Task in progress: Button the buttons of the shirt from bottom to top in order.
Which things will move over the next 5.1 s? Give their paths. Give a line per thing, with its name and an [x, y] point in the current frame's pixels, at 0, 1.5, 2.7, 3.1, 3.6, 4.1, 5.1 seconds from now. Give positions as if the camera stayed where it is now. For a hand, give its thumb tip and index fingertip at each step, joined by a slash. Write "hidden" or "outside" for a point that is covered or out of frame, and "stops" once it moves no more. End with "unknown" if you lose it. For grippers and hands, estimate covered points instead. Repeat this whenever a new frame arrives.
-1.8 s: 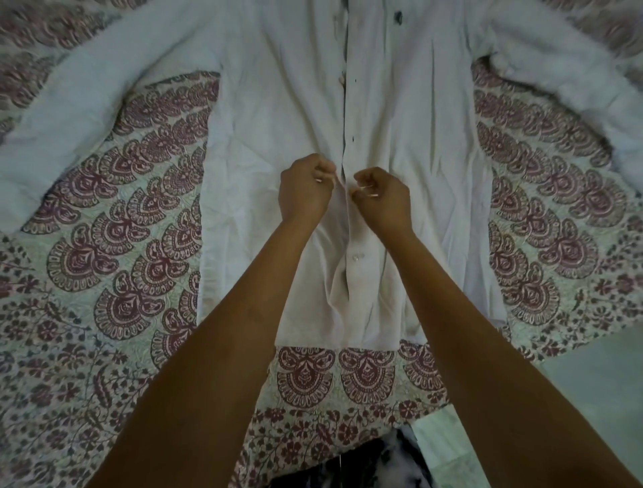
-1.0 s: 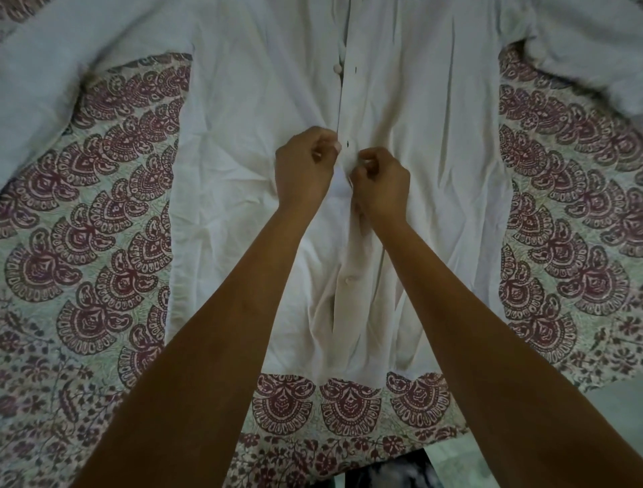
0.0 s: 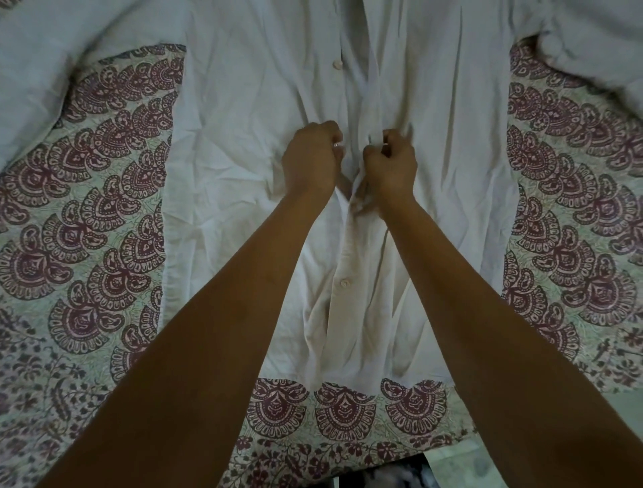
white long-sleeved shirt: [347, 129] [353, 126] [346, 127] [348, 122] [350, 109] [353, 113] [352, 114]
left hand: [332, 142]/[337, 135] [356, 142]/[359, 142] [344, 148]/[346, 148] [334, 128]/[335, 129] [315, 104]/[324, 93] [332, 69]/[344, 59] [345, 61]/[358, 52]
right hand: [369, 150]/[365, 148] [362, 143]/[360, 145] [359, 140]/[357, 139] [353, 137]/[353, 141] [350, 103]/[359, 92] [384, 65]/[381, 68] [369, 69]/[364, 60]

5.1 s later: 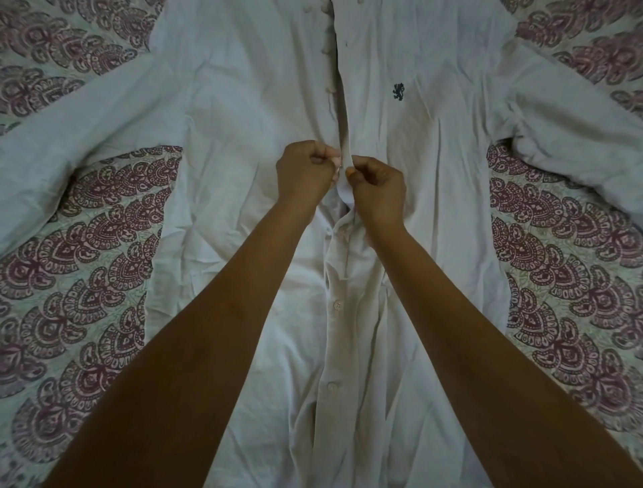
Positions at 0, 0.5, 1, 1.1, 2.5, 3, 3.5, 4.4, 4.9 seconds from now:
left hand: [330, 164]/[341, 159] [327, 173]/[337, 163] [329, 172]/[338, 164] [337, 165]/[339, 165] [329, 163]/[325, 160] [309, 106]/[327, 94] [318, 95]/[327, 91] [335, 100]/[346, 100] [336, 106]/[347, 97]
right hand: [353, 171]/[347, 162] [341, 166]/[338, 164] [344, 168]/[342, 165] [345, 169]/[343, 165] [336, 167]/[338, 174] [324, 128]/[342, 97] [354, 111]/[353, 111] [360, 107]/[349, 103] [353, 111]/[347, 107]

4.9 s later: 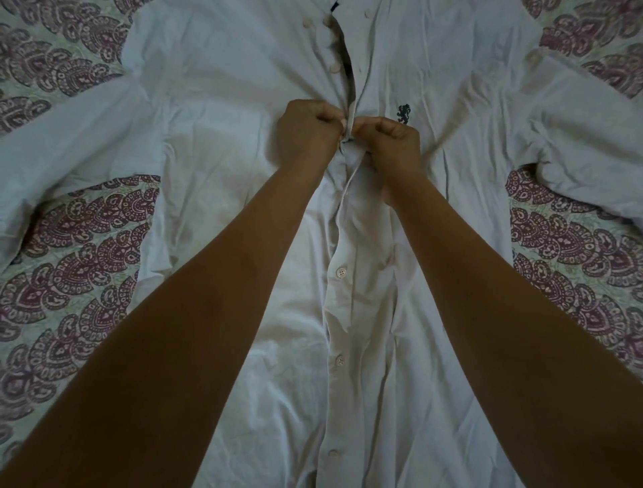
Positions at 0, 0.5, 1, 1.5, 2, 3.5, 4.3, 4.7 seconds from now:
left hand: [335, 128]/[348, 120] [343, 120]/[342, 121] [332, 117]/[336, 118] [333, 121]/[337, 119] [329, 115]/[334, 107] [323, 50]/[331, 53] [322, 68]/[332, 63] [326, 77]/[330, 82]
right hand: [355, 133]/[348, 130] [343, 125]/[350, 127] [344, 105]/[345, 116] [349, 115]/[350, 123] [351, 115]/[347, 117] [349, 63]/[342, 58] [353, 61]/[348, 80] [338, 75]/[336, 76]

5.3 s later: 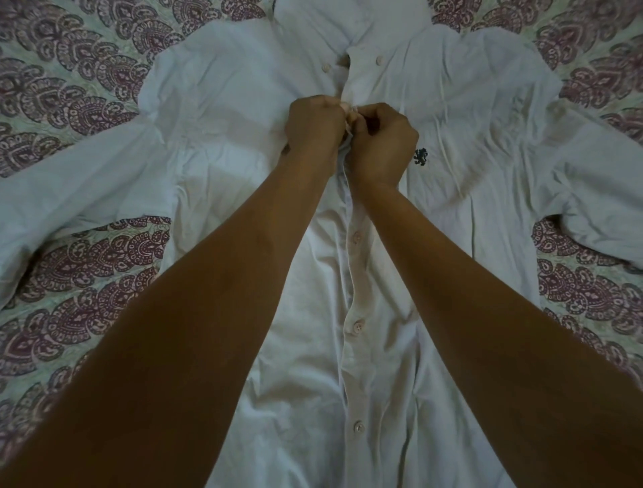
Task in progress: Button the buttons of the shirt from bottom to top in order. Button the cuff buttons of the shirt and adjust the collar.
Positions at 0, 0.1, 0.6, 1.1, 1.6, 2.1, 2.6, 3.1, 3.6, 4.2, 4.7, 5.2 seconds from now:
white long-sleeved shirt: [352, 294] [352, 294] [351, 293] [341, 309] [341, 309] [341, 309] [341, 309] [331, 275] [331, 278] [334, 282] [313, 271] [330, 277]
left hand: [340, 112]/[341, 111] [342, 115]/[349, 112] [335, 106]/[340, 111] [322, 193]/[322, 174] outside outside outside outside outside outside outside outside
right hand: [358, 115]/[352, 119] [360, 109]/[354, 119] [358, 118]/[362, 118] [395, 204]/[399, 179] outside outside outside outside outside outside outside outside

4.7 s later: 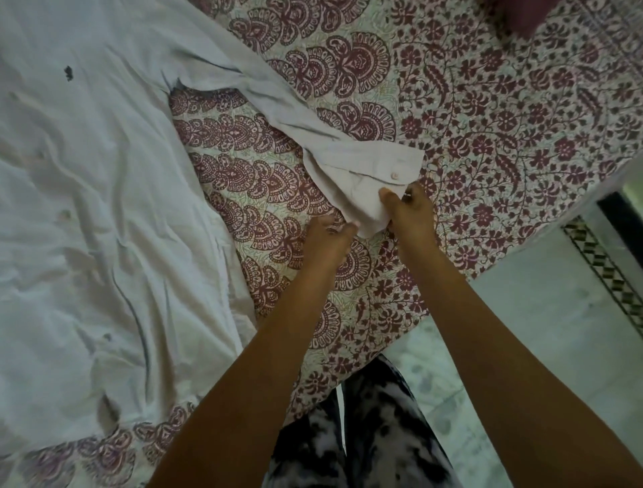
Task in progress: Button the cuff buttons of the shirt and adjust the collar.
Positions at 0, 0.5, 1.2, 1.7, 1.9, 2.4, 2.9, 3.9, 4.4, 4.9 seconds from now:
white long-sleeved shirt: [80, 196] [102, 197] [98, 201] [98, 200] [97, 198] [98, 198] [98, 199] [102, 198] [98, 198] [93, 195]
left hand: [359, 222]/[339, 221] [328, 209]/[327, 213] [326, 202]/[330, 191] [327, 205]/[339, 205] [319, 206]/[333, 207] [325, 209]/[327, 197] [337, 210]/[318, 197] [333, 214]/[335, 214] [330, 215]/[339, 216] [327, 200]/[332, 191]
right hand: [383, 193]/[388, 183] [388, 195]/[410, 170] [355, 200]/[363, 183] [344, 204]/[352, 208] [340, 202]/[350, 209] [349, 211]/[357, 202] [344, 215]/[352, 205] [344, 213]/[353, 229] [338, 212]/[345, 221] [342, 232]/[344, 220]

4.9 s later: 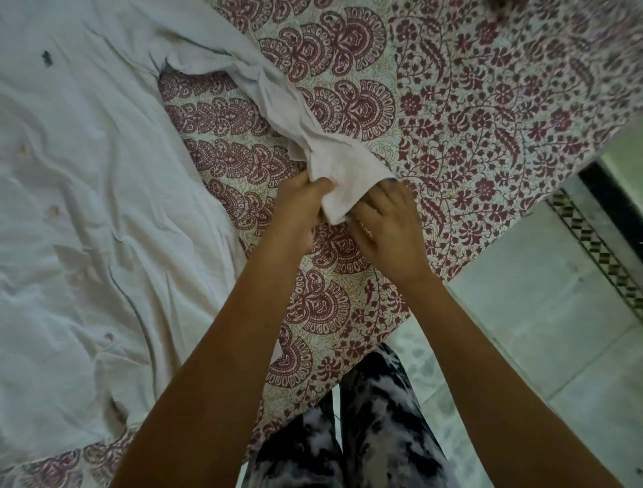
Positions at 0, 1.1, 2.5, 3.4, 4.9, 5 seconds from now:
white long-sleeved shirt: [80, 191] [77, 188] [106, 190] [106, 190] [96, 188] [103, 186]
left hand: [334, 179]/[338, 170] [356, 179]/[358, 172] outside outside outside outside
right hand: [351, 211]/[352, 199] [433, 155]/[451, 142] outside outside outside outside

